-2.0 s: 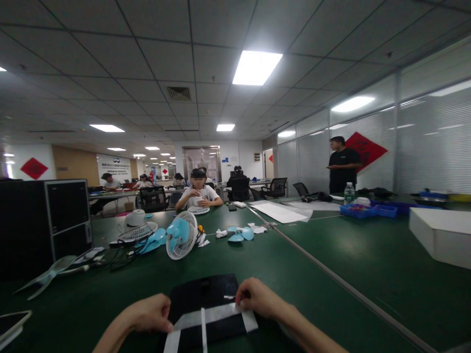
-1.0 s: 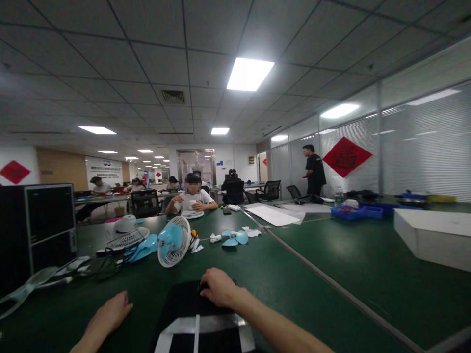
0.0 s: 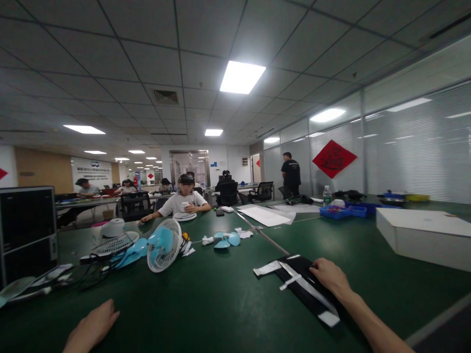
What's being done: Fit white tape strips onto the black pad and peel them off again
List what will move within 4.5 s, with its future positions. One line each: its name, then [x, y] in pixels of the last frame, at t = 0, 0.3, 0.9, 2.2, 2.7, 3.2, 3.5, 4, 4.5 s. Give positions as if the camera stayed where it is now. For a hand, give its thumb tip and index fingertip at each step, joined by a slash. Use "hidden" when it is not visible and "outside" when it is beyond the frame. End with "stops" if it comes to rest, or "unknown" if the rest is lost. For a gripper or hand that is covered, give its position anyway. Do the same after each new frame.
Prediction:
black pad: [308, 285] [308, 284] [308, 284] [308, 284] [308, 284] [308, 284] [308, 284] [288, 257] [199, 320]
joined white tape strips: [296, 277] [295, 277] [295, 277] [263, 231] [262, 278] [261, 284] stops
left hand: [115, 310]/[113, 319] [115, 311]/[112, 319] [116, 311]/[115, 315] [117, 312]/[116, 316] [117, 313]/[115, 317] [118, 311]/[116, 316] [117, 312]/[116, 317] [117, 311]/[116, 314] [125, 303]/[122, 311]
right hand: [314, 267]/[313, 272] [310, 263]/[313, 267] [329, 299]/[338, 309] [293, 232]/[291, 230] [280, 290]/[275, 295] [301, 272]/[299, 268] [314, 267]/[315, 270] [298, 241]/[296, 241] [199, 285]/[198, 275]

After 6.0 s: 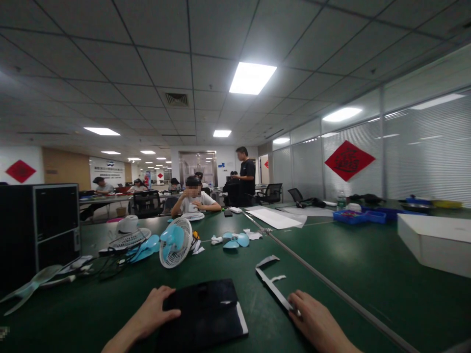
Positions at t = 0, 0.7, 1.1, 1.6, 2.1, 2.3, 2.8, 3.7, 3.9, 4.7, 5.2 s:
joined white tape strips: [271, 284] [232, 258] [199, 283] [201, 315] [200, 321] stops
left hand: [179, 311]/[176, 291] [176, 287]/[177, 281] [178, 283]/[178, 295] [179, 322]/[176, 326] [179, 329]/[168, 335] [179, 330]/[168, 336] [181, 327]/[191, 324] [184, 327]/[198, 327] [182, 328]/[198, 326] [170, 334]/[174, 330] [151, 309]/[152, 310]
right hand: [294, 310]/[290, 311] [267, 273]/[264, 276] [235, 281]/[233, 282] [240, 304]/[234, 302] [238, 309]/[233, 308] [238, 308]/[232, 307] [239, 309]/[233, 306] outside/[201, 348] outside [238, 314]/[232, 315] [237, 298]/[232, 299]

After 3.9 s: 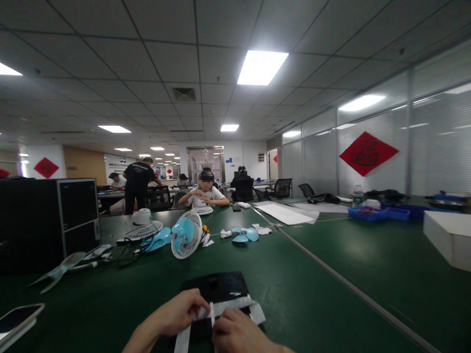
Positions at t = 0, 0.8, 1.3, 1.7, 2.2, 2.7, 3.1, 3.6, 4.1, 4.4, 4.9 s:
black pad: [213, 302] [213, 302] [213, 302] [212, 309] [213, 308] [286, 279] [324, 284] [329, 289] stops
joined white tape strips: [212, 310] [212, 310] [212, 310] [212, 310] [213, 312] [275, 272] [313, 276] stops
left hand: [195, 315]/[211, 315] [185, 320]/[188, 317] [166, 296]/[167, 297] [146, 288]/[145, 293] stops
right hand: [215, 349]/[215, 344] [249, 306]/[243, 307] [249, 291]/[243, 291] [221, 288]/[215, 280] [217, 283]/[215, 280] [289, 260]/[288, 262] [332, 269]/[332, 273] [332, 269]/[335, 273] [342, 275]/[339, 271] [342, 278]/[342, 278] [345, 298]/[350, 301]

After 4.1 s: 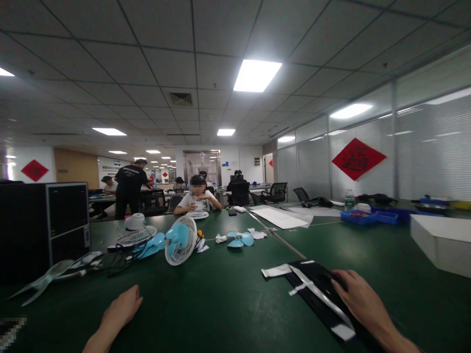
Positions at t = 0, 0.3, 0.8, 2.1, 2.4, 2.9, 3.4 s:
joined white tape strips: [307, 283] [307, 283] [307, 283] [302, 279] [287, 258] [272, 286] [272, 286]
right hand: [333, 279]/[331, 275] [334, 282]/[334, 282] [336, 302]/[342, 306] [319, 285]/[320, 292] [301, 271]/[299, 273] [286, 305]/[285, 302] [326, 275]/[329, 278]

